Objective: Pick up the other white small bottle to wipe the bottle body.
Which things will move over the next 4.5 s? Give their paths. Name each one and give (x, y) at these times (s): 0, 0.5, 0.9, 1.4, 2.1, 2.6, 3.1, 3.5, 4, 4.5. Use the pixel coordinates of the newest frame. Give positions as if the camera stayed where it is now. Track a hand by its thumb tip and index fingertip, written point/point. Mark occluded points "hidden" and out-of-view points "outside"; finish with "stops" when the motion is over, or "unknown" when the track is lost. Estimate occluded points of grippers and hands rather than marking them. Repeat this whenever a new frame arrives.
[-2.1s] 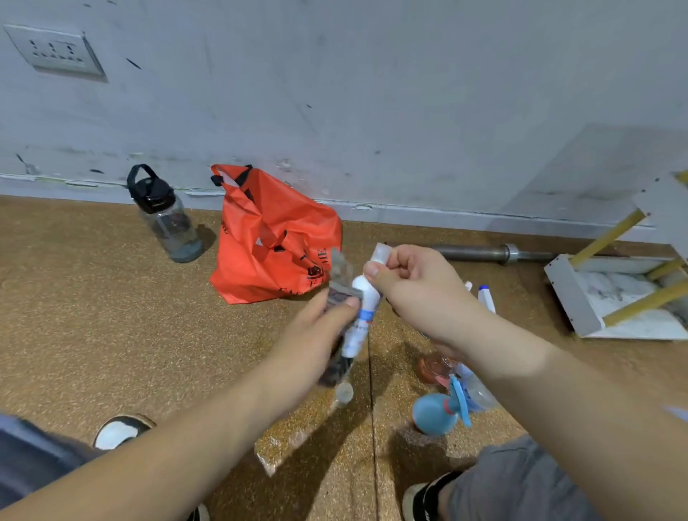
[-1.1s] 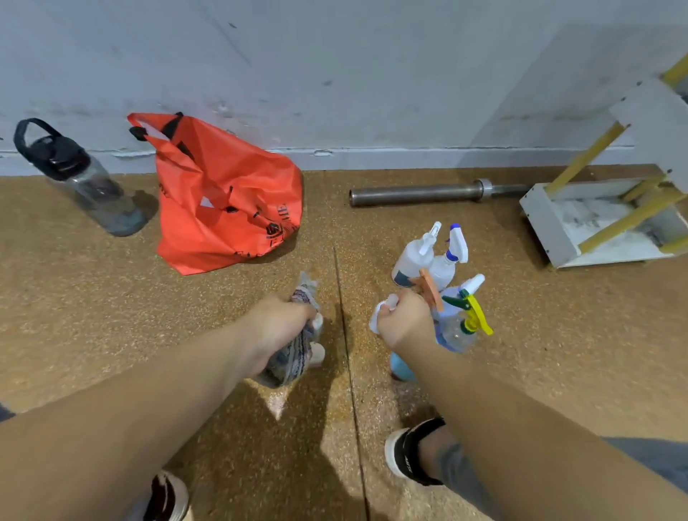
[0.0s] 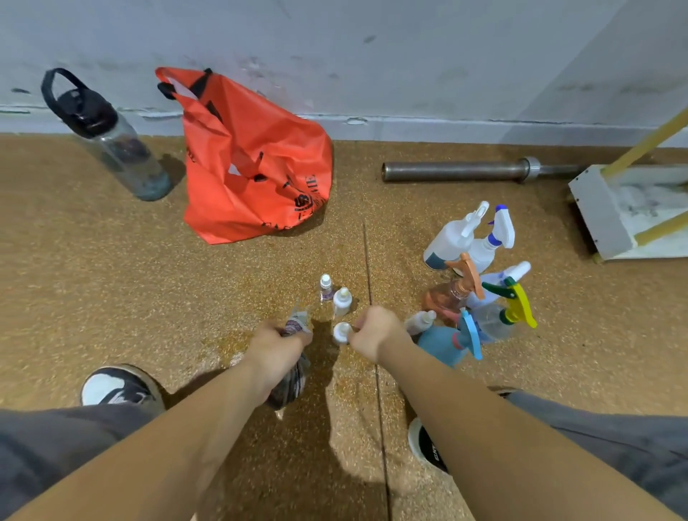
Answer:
gray striped cloth: (290, 371) (288, 361) (275, 347) (236, 242) (231, 217) (206, 194) (199, 195) (269, 235) (270, 242) (308, 170)
small white spray bottle: (342, 333) (340, 327) (336, 329) (336, 250) (325, 233) (332, 247) (333, 272) (345, 284) (327, 224) (346, 282)
left hand: (316, 335)/(289, 334) (300, 343)/(280, 331) (292, 310)/(287, 315) (218, 172)/(248, 230) (211, 94)/(240, 106) (201, 112)/(190, 133) (186, 82)/(194, 103) (245, 110)/(291, 139) (255, 137)/(269, 164) (308, 172)/(303, 160)
right hand: (356, 335)/(360, 329) (340, 331)/(337, 321) (339, 326)/(350, 321) (314, 222)/(319, 219) (276, 157)/(270, 157) (281, 199)/(282, 195) (269, 237)/(276, 230) (293, 225)/(277, 225) (282, 212)/(271, 192) (296, 216)/(289, 226)

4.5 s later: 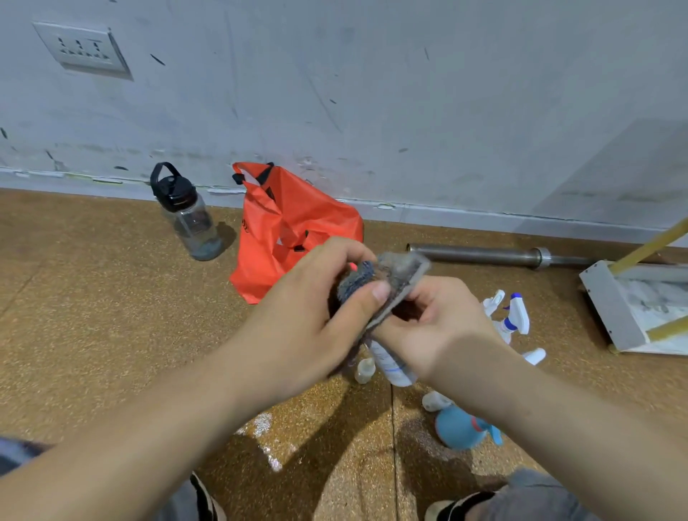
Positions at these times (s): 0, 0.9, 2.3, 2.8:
gray striped cloth: (382, 288) (344, 392) (284, 258) (319, 345)
small white spray bottle: (391, 363) (371, 332) (373, 286) (367, 308)
left hand: (383, 291)/(377, 279) (354, 281)/(352, 299) (234, 172)/(293, 203) (320, 247)/(329, 263)
right hand: (365, 313)/(363, 323) (360, 358)/(398, 334) (365, 315)/(372, 289) (350, 327)/(359, 294)

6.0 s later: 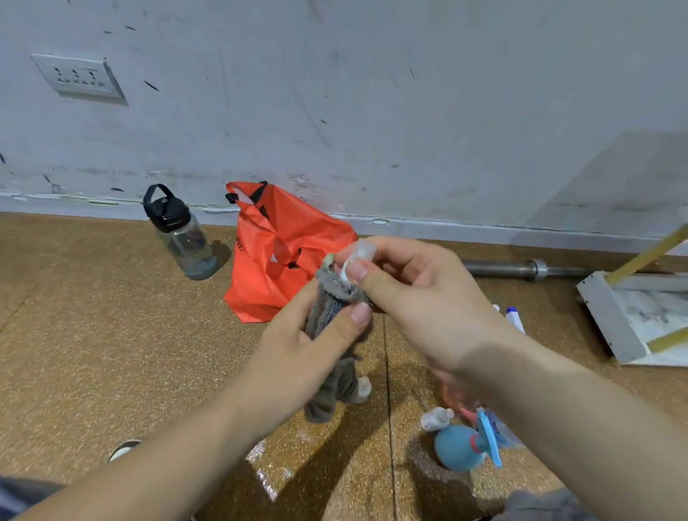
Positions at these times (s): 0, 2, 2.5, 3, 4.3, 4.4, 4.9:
gray striped cloth: (333, 344) (348, 327) (324, 405) (353, 321) (359, 357) (357, 338) (359, 384)
small white spray bottle: (355, 265) (362, 291) (341, 317) (372, 281) (341, 358) (364, 277) (335, 353)
left hand: (366, 312)/(363, 269) (347, 306)/(364, 312) (336, 309)/(360, 332) (356, 303)/(372, 287) (344, 293)/(363, 301) (358, 309)/(372, 324) (323, 308)/(343, 323)
right hand: (352, 270)/(347, 280) (360, 277)/(368, 292) (371, 276)/(359, 281) (363, 277)/(367, 295) (355, 272)/(360, 289) (348, 274)/(364, 296) (360, 284)/(345, 281)

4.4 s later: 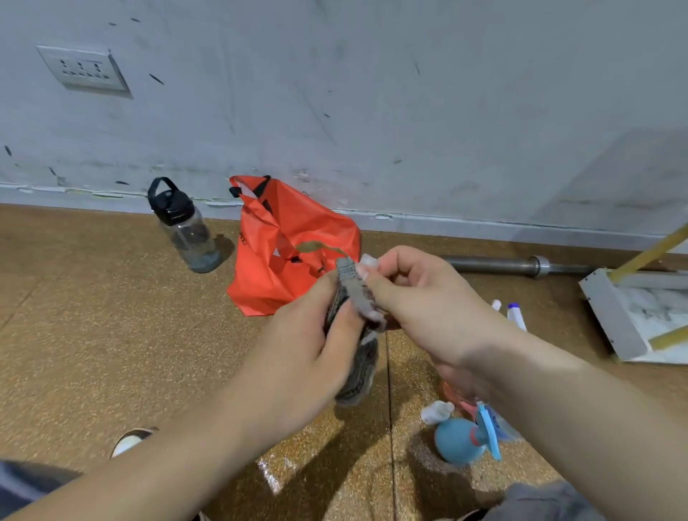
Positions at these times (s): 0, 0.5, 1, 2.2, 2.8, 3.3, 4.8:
gray striped cloth: (359, 328) (360, 374) (349, 346) (360, 330) (351, 330) (357, 319) (358, 348)
small white spray bottle: (367, 269) (337, 342) (341, 341) (340, 341) (314, 331) (333, 341) (325, 342)
left hand: (360, 300)/(374, 314) (326, 299)/(346, 314) (340, 277)/(370, 317) (347, 283)/(370, 301) (314, 260)/(337, 276) (346, 287)/(358, 277) (307, 269)/(339, 290)
right hand: (350, 265)/(367, 287) (363, 275)/(348, 272) (350, 275)/(340, 291) (361, 243)/(359, 289) (356, 284)/(349, 310) (364, 312)/(341, 296) (350, 321)/(350, 296)

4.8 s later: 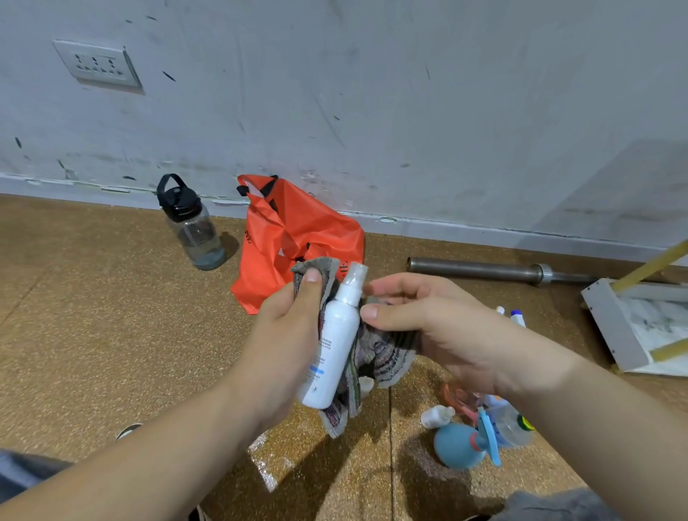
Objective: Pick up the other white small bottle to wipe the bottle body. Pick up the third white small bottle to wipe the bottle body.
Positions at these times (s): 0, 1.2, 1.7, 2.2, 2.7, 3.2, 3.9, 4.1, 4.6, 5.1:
gray striped cloth: (368, 349) (371, 345) (377, 385) (333, 366) (339, 369) (328, 385) (319, 388) (317, 384) (317, 341) (293, 280)
small white spray bottle: (334, 342) (355, 342) (440, 332) (429, 339) (433, 349) (432, 356) (432, 356) (432, 356) hidden hidden
small white spray bottle: (365, 385) (365, 385) (365, 385) (365, 385) (365, 385) (365, 385) (364, 384) (368, 379) (379, 330) (376, 316)
left hand: (319, 270)/(350, 291) (337, 294)/(337, 320) (372, 332)/(368, 356) (339, 318)/(339, 332) (335, 333)/(339, 347) (325, 347)/(330, 359) (314, 352)/(319, 365) (312, 344)/(317, 356) (305, 275)/(316, 291) (242, 183)/(314, 212)
right hand: (361, 323)/(359, 297) (371, 312)/(375, 315) (449, 314)/(449, 312) (437, 335)/(442, 331) (435, 348)/(445, 349) (390, 373)/(393, 372) (365, 380)/(365, 379) (364, 381)/(374, 375) (371, 329)/(383, 320) (362, 309)/(371, 315)

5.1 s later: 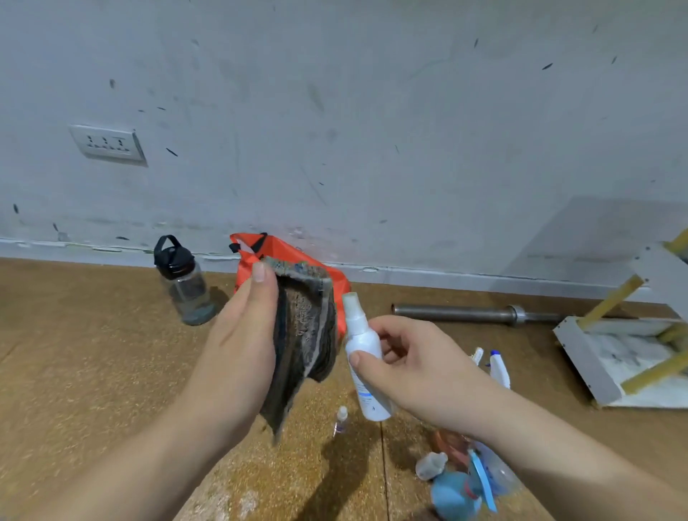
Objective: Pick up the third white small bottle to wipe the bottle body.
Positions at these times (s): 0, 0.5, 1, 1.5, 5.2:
gray striped cloth: (299, 333) (356, 331) (333, 372) (332, 300) (342, 334)
small white spray bottle: (365, 361) (385, 359) (368, 349) (357, 353) (373, 313)
left hand: (261, 260)/(313, 277) (351, 303)/(331, 336) (322, 286)/(335, 318) (338, 311)/(341, 344) (342, 334)/(358, 337)
right hand: (353, 355)/(361, 361) (362, 356)/(351, 332) (362, 359)/(347, 334) (353, 367)/(340, 343) (359, 320)/(364, 329)

